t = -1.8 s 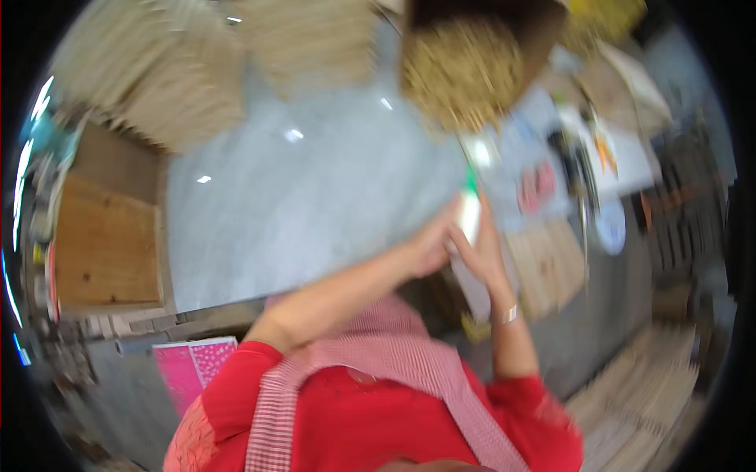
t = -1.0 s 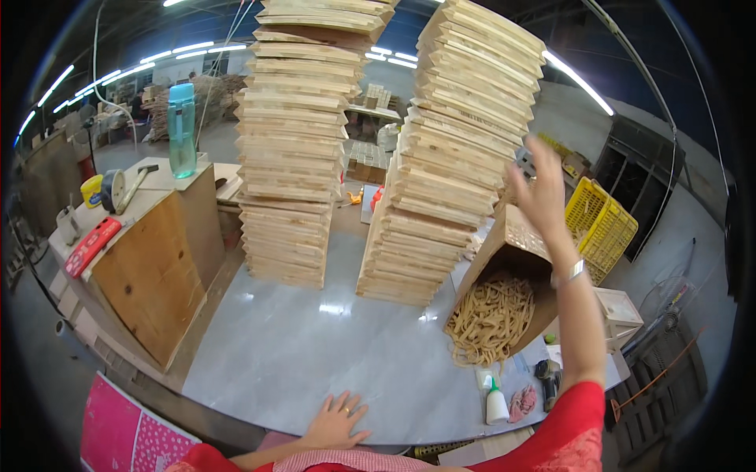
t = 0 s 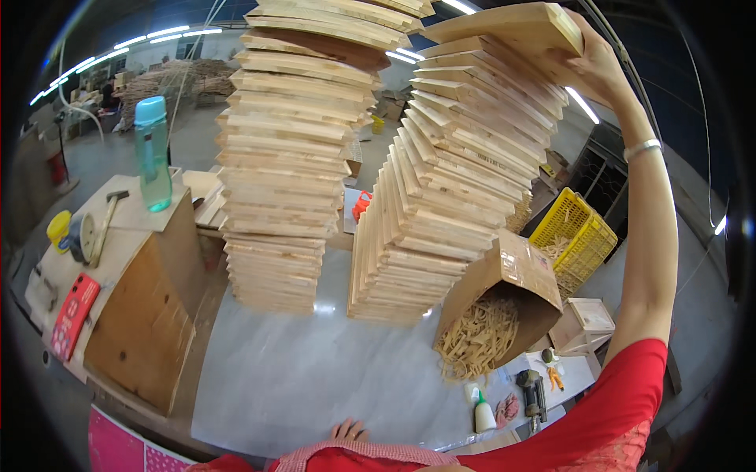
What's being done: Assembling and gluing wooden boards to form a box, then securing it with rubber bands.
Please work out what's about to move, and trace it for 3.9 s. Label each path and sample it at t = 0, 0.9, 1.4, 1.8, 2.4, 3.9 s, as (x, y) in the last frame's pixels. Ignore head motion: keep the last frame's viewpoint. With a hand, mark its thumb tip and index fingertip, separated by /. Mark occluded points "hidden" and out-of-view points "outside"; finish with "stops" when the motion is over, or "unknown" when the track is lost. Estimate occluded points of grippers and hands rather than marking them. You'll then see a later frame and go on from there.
framed wooden panel: (508, 26) (450, 447) (342, 417) (321, 408) (307, 413) (313, 414)
framed wooden panel: (508, 38) outside (358, 445) (336, 426) (340, 437) (340, 437)
left hand: (369, 448)/(363, 430) (421, 459)/(418, 425) (280, 429)/(290, 415) (279, 457)/(277, 454) (279, 471)/(259, 460) (274, 466)/(293, 455)
right hand: (545, 46)/(553, 18) (421, 462)/(427, 443) (320, 469)/(326, 449) (347, 360)/(358, 348) (337, 350)/(355, 333) (370, 383)/(385, 377)

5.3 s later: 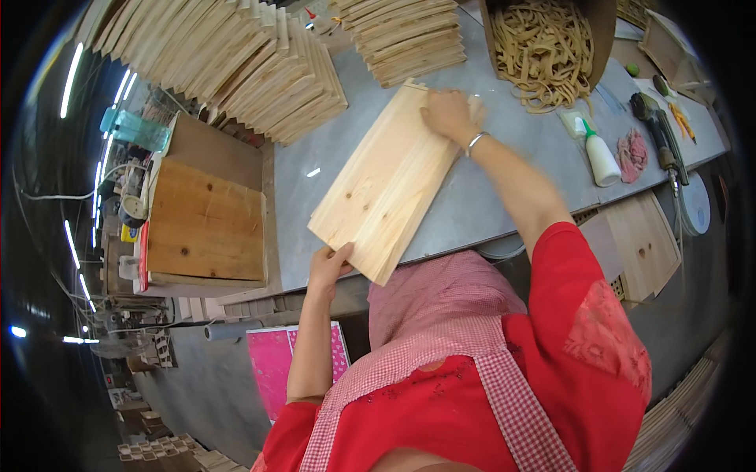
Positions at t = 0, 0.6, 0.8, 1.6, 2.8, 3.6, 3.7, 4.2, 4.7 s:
cross-braced wooden panel: hidden hidden hidden hidden (197, 167) (358, 216) (360, 215) (345, 220) (332, 210)
cross-braced wooden panel: hidden hidden hidden hidden (207, 174) (364, 227) (365, 226) (345, 233) (341, 247)
left hand: (349, 245)/(349, 249) (278, 221)/(263, 212) (135, 85)/(122, 85) unknown
right hand: (424, 110)/(434, 101) (416, 127)/(424, 109) (416, 129)/(424, 111) (418, 140)/(425, 116) (429, 118)/(434, 99) (397, 125)/(407, 111) (401, 131)/(412, 119) (376, 126)/(383, 118) (383, 115)/(381, 103)

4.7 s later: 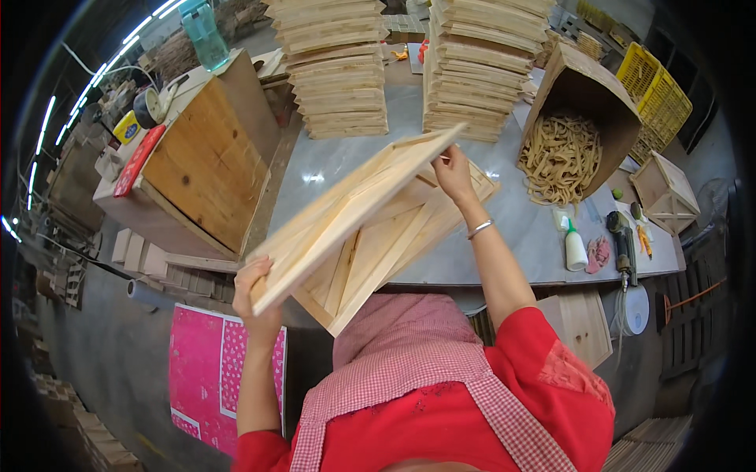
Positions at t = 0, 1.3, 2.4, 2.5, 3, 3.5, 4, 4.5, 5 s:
framed wooden panel: (431, 227) (431, 227) (431, 227) (431, 227) (431, 227) (431, 227) (431, 227) (431, 227) (451, 241)
framed wooden panel: (438, 228) (438, 228) (438, 228) (438, 228) (438, 228) (438, 228) (438, 228) (438, 228) (474, 237)
cross-braced wooden panel: (352, 212) (355, 230) (361, 232) (361, 232) (361, 232) (356, 221) (360, 221) (361, 217) (390, 226)
cross-braced wooden panel: (366, 245) (366, 241) (394, 247) (394, 247) (394, 247) (385, 237) (387, 236) (390, 233) (416, 246)
left hand: (276, 278)/(266, 266) (302, 291)/(305, 274) (315, 350)/(322, 364) (315, 348)/(323, 362) (306, 346)/(322, 356) (290, 269)/(309, 267) (319, 282)/(324, 268) (323, 283)/(328, 270) (371, 298)/(367, 285)
right hand: (431, 154)/(432, 144) (454, 168)/(450, 169) (464, 383)/(460, 379) (462, 376)/(458, 372) (451, 379)/(449, 367) (479, 311)/(476, 315) (463, 166)/(473, 160) (439, 159)/(452, 160) (473, 168)/(478, 169)

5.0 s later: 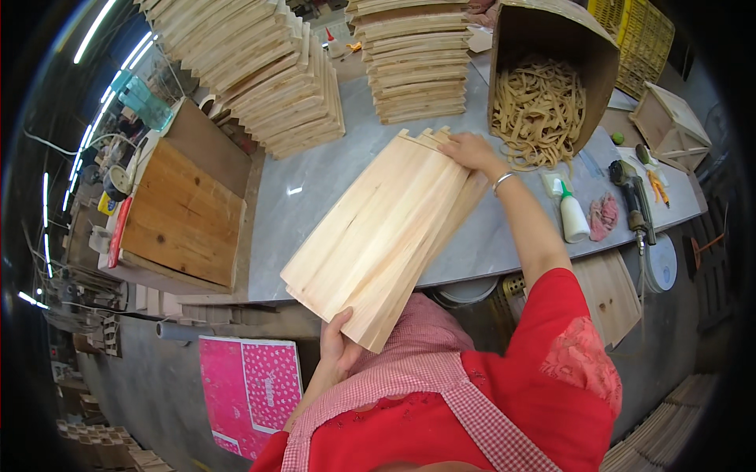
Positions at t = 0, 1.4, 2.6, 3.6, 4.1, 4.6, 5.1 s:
framed wooden panel: (423, 240) (405, 240) (396, 238) (395, 245) stops
framed wooden panel: (442, 234) (428, 245) stops
cross-braced wooden panel: (371, 230) (342, 221) (336, 224) (334, 229) (338, 235) stops
cross-braced wooden panel: (404, 244) (379, 239) (372, 240) (366, 243) (374, 248) stops
left hand: (349, 312)/(351, 297) (301, 291)/(308, 283) (292, 286)/(297, 279) (284, 284)/(287, 278) (297, 308)/(301, 295) (302, 315)/(305, 304) (308, 315)/(308, 309)
right hand: (440, 151)/(449, 149) (407, 160)/(436, 150) (402, 160)/(429, 150) (399, 169)/(419, 155) (406, 170)/(422, 160) stops

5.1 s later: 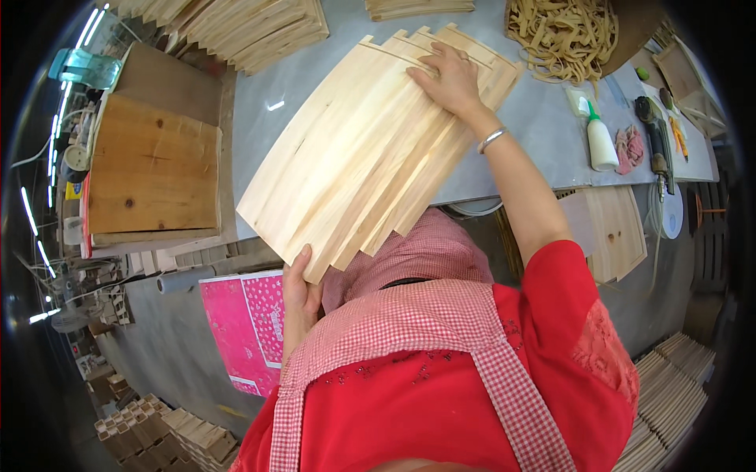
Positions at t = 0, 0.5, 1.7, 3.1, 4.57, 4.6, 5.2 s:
framed wooden panel: (404, 159) (407, 159) (410, 164) (428, 157) (417, 149) stops
framed wooden panel: (437, 153) (438, 155) (439, 157) (456, 151) (444, 145) stops
cross-braced wooden panel: (328, 153) (326, 153) (333, 153) (339, 148) (343, 146) stops
cross-braced wooden panel: (373, 163) (373, 164) (380, 168) (400, 145) (388, 153) stops
left hand: (305, 248)/(305, 238) (290, 235)/(292, 228) (300, 247)/(298, 244) (406, 180)/(396, 145) (303, 252)/(308, 225) (303, 251)/(308, 224) (303, 242)/(305, 230)
right hand: (411, 73)/(422, 61) (416, 74)/(425, 62) (422, 79)/(427, 63) (494, 96)/(498, 81) (443, 62)/(459, 54) (444, 62)/(460, 54) (454, 70)/(463, 58)

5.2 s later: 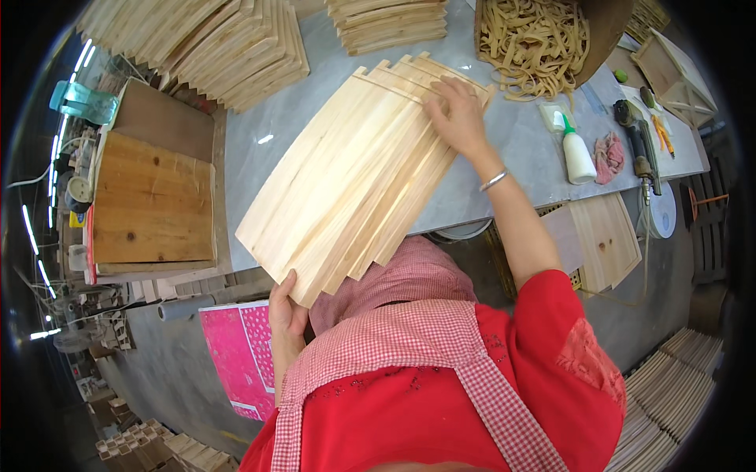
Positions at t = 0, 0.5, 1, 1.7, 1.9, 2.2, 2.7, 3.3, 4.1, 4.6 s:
framed wooden panel: (396, 181) (394, 181) (394, 183) (384, 192) (382, 195) (409, 160) stops
framed wooden panel: (421, 178) (421, 178) (419, 179) (410, 193) (404, 194) (431, 167) stops
cross-braced wooden panel: (369, 186) (367, 184) (367, 186) (357, 199) (355, 201) (384, 166) stops
left hand: (292, 272)/(295, 261) (287, 263)/(292, 256) (288, 256)/(293, 249) (293, 259)/(295, 252) (283, 264)/(272, 260) (236, 254)/(225, 238) (197, 361)/(196, 360) (301, 398)/(317, 404) (406, 229)/(427, 204) (382, 150)/(388, 124)
right hand: (428, 100)/(437, 87) (406, 106)/(421, 96) (412, 103)/(428, 92) (419, 101)/(432, 87) (421, 101)/(433, 87) (424, 100)/(434, 88) (418, 99)/(430, 88) (427, 100)/(437, 86) (421, 106)/(434, 93) (422, 113)/(433, 95)

